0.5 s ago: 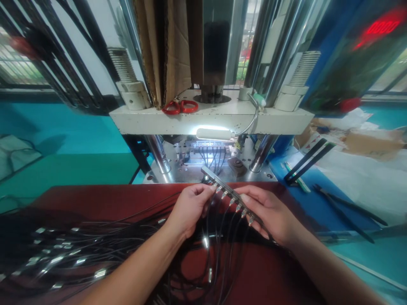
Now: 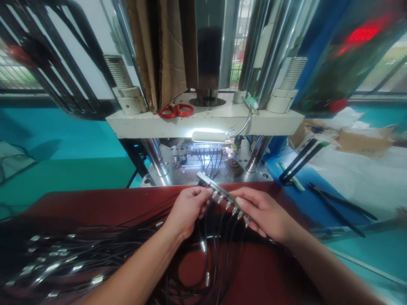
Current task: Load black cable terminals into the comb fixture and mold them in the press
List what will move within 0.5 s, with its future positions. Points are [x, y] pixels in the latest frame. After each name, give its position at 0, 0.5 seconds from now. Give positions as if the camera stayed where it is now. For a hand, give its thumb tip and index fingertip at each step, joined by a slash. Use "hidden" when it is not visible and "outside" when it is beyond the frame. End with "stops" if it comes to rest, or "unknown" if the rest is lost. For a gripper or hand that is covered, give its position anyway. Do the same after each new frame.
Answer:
metal comb fixture: [224, 195] [244, 201]
small bunch of black cables: [218, 239] [226, 235]
small bunch of black cables: [210, 164] [208, 174]
left hand: [215, 188]/[213, 201] [215, 179]/[208, 177]
right hand: [238, 199]/[229, 199] [255, 213]/[251, 215]

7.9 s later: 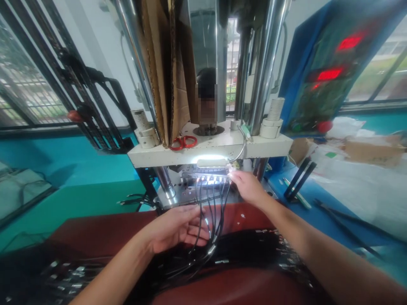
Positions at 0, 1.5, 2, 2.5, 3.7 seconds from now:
small bunch of black cables: [212, 220] [213, 197] [214, 199] [210, 205] [211, 205]
left hand: [202, 207]/[209, 214] [208, 203]/[211, 205] [212, 205]/[213, 204] [208, 216]/[208, 203] [220, 169]/[221, 170]
right hand: [232, 174]/[229, 182] [223, 161]/[225, 158] [224, 161]/[226, 159] [223, 180]/[227, 183] [229, 176]/[228, 180]

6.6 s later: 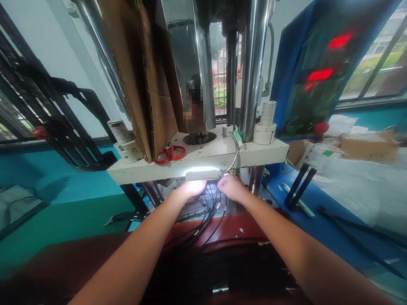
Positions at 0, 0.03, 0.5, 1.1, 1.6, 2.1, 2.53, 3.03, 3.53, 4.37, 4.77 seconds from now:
left hand: [210, 181]/[209, 177] [210, 181]/[209, 177] [209, 179]/[213, 180] [205, 179]/[210, 179] [196, 181]/[203, 178] [201, 185]/[207, 179] [191, 184]/[199, 178] [195, 186]/[205, 179] [193, 186]/[203, 179] unknown
right hand: [219, 187]/[219, 189] [220, 186]/[219, 188] [217, 188]/[214, 185] [211, 188]/[209, 189] [209, 189]/[209, 189] [210, 192]/[209, 193] [207, 189]/[209, 193] [204, 195]/[207, 202] [208, 196]/[209, 200] [206, 196]/[208, 201] [209, 185]/[213, 193]

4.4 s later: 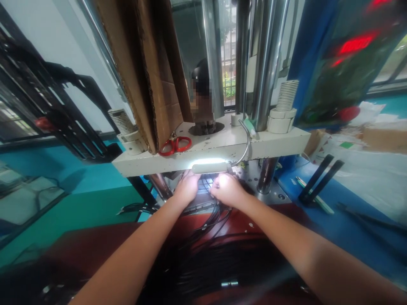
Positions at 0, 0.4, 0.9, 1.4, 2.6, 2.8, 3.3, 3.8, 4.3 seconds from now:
metal comb fixture: [207, 178] [205, 178] [213, 176] [213, 178] hidden hidden [202, 181] stops
small bunch of black cables: [214, 216] [215, 213] [219, 213] [221, 213] [218, 213] [219, 214] [223, 214] [226, 207] [227, 204]
right hand: [213, 189]/[215, 194] [215, 178]/[220, 186] [234, 172]/[231, 170] [236, 176]/[227, 169] [234, 176]/[227, 173] [235, 176]/[226, 171] [216, 177]/[218, 176] [212, 176]/[216, 176] [208, 176]/[213, 174]

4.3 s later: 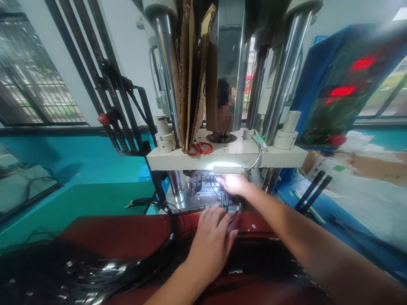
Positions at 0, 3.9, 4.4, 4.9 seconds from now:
small bunch of black cables: [228, 210] [217, 220] stops

